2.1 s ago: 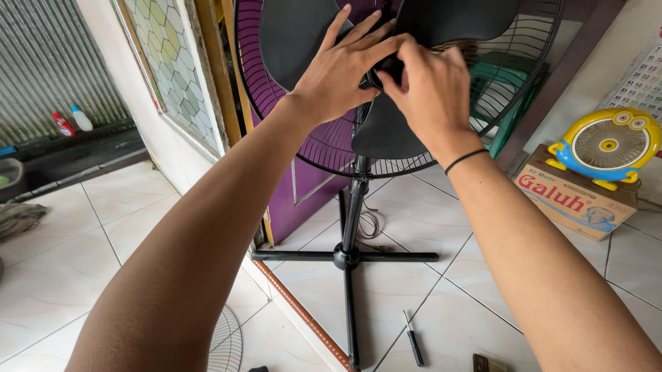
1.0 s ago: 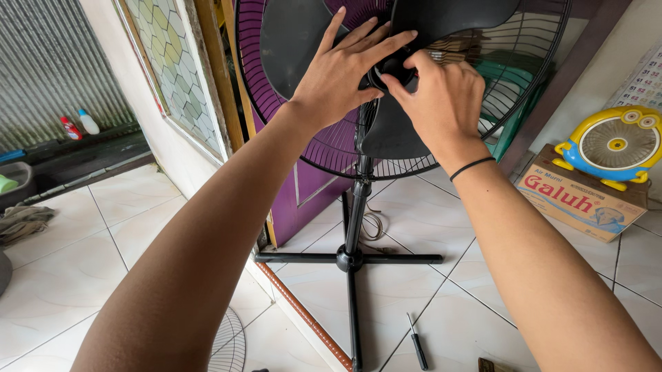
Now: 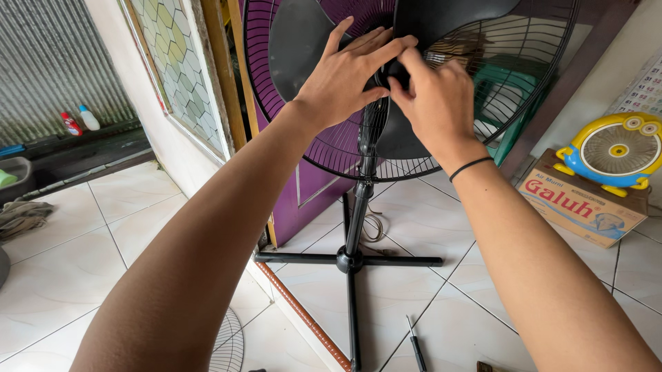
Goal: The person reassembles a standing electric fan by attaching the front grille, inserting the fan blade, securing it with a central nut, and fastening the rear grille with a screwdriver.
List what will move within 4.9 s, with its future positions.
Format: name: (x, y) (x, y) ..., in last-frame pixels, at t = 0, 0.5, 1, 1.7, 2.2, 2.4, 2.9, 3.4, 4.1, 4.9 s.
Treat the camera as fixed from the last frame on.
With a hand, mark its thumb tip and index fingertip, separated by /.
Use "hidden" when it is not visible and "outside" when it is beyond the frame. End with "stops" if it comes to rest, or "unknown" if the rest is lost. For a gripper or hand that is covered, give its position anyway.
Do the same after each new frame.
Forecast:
right hand: (391, 82)/(399, 62) (389, 81)/(417, 64) (395, 87)/(401, 56) (393, 78)/(398, 57) (389, 78)/(417, 65) (387, 66)/(415, 63) (392, 83)/(409, 55) (395, 74)/(396, 54) (390, 67)/(415, 65) (389, 69)/(412, 67)

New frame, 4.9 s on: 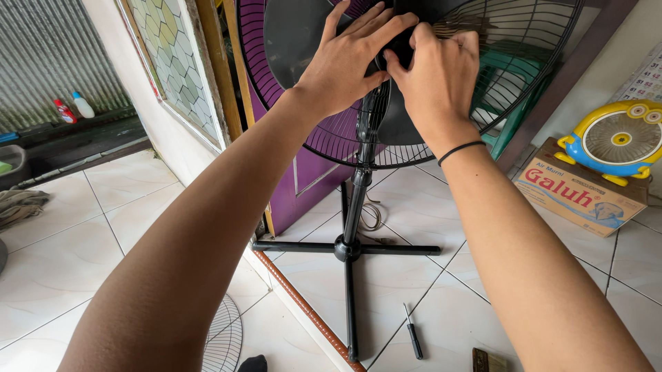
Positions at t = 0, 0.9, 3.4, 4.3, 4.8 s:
round black blade nut: (399, 49) (401, 55) (391, 70) (391, 70) hidden
black three-wing fan blade: (396, 48) (397, 55) (389, 76) stops
left hand: (387, 77)/(413, 18) (384, 77)/(408, 21) (233, 12)/(228, 17) (326, 154)/(334, 166) (330, 151)/(327, 159)

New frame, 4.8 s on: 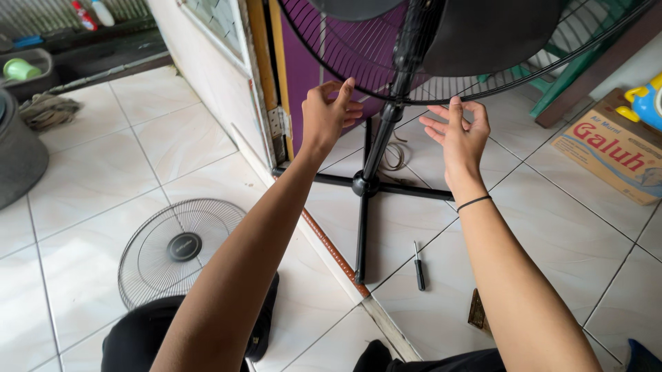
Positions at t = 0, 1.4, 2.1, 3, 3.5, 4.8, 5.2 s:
black wire front grille with Miyako badge: (185, 247) (185, 247) (202, 258) (205, 256) (214, 236) (384, 75) outside
left hand: (352, 78)/(349, 89) (124, 247)/(124, 244) (130, 285)/(127, 297) (123, 276)/(124, 285) (178, 272)/(134, 240) (289, 88)/outside outside
right hand: (457, 98)/(452, 106) (229, 209)/(235, 207) (232, 241)/(252, 211) (243, 241)/(265, 209) (255, 233)/(281, 190) (457, 117)/(601, 71) (513, 53)/outside

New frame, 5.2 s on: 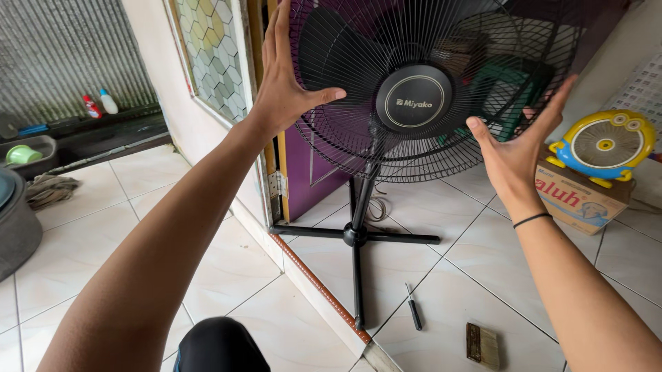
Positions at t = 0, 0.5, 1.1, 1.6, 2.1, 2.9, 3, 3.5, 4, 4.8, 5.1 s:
black wire front grille with Miyako badge: (417, 95) (419, 87) (417, 81) (414, 82) (422, 83) (427, 81) (426, 82) (426, 78) (430, 79) (424, 83) (422, 85)
left hand: (345, 101)/(285, 11) (351, 91)/(291, 5) (348, 89)/(291, 11) (347, 92)/(287, 9) (350, 75)/outside (357, 65)/outside (356, 65)/outside (356, 63)/outside (357, 64)/outside (353, 68)/outside (353, 69)/outside
right hand: (470, 130)/(570, 88) (475, 113)/(570, 73) (478, 109)/(567, 61) (473, 109)/(562, 64) (473, 100)/(568, 62) (576, 30)/(563, 40) (578, 23)/(566, 34) outside outside outside outside

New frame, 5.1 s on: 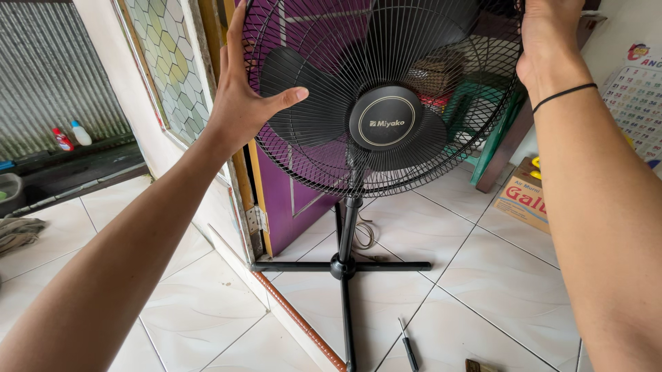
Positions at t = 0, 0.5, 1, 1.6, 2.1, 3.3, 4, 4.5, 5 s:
black wire front grille with Miyako badge: (386, 114) (384, 106) (383, 106) (378, 95) (380, 96) (377, 140) (386, 155) (394, 152) (389, 140)
black-handled screwdriver: (408, 346) (408, 346) (408, 346) (408, 346) (408, 346) (408, 346) (424, 323) (428, 291) (410, 189)
left hand: (308, 100)/(240, 12) (297, 93)/(229, 23) (295, 95)/(243, 41) (289, 105)/(226, 63) (287, 127)/(239, 115) (307, 138)/(275, 128) (336, 142)/(331, 137) (337, 137)/(331, 132) (324, 144)/(311, 142)
right hand: outside (508, 70)/(515, 51) (492, 75)/(519, 51) (475, 92)/(506, 74) (451, 131)/(469, 130) (429, 199)/(432, 194) (418, 322)/(428, 312) (428, 290)/(431, 284) (419, 191)/(413, 186)

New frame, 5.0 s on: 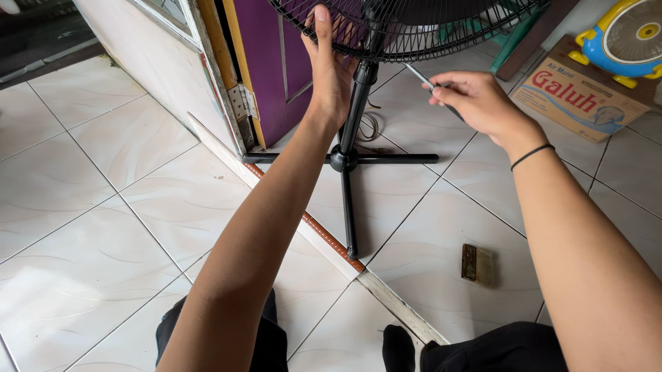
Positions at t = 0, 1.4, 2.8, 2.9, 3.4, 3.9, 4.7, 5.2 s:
black-handled screwdriver: (435, 91) (421, 53) (428, 50) stops
left hand: (322, 25)/(302, 27) (327, 29)/(323, 16) (327, 27)/(320, 11) stops
right hand: (435, 96)/(428, 90) (422, 79)/(417, 75) (423, 72)/(419, 69) (422, 72)/(418, 69) (421, 69)/(417, 67) (422, 70)/(418, 68) (430, 75)/(430, 63) (440, 67)/(445, 62)

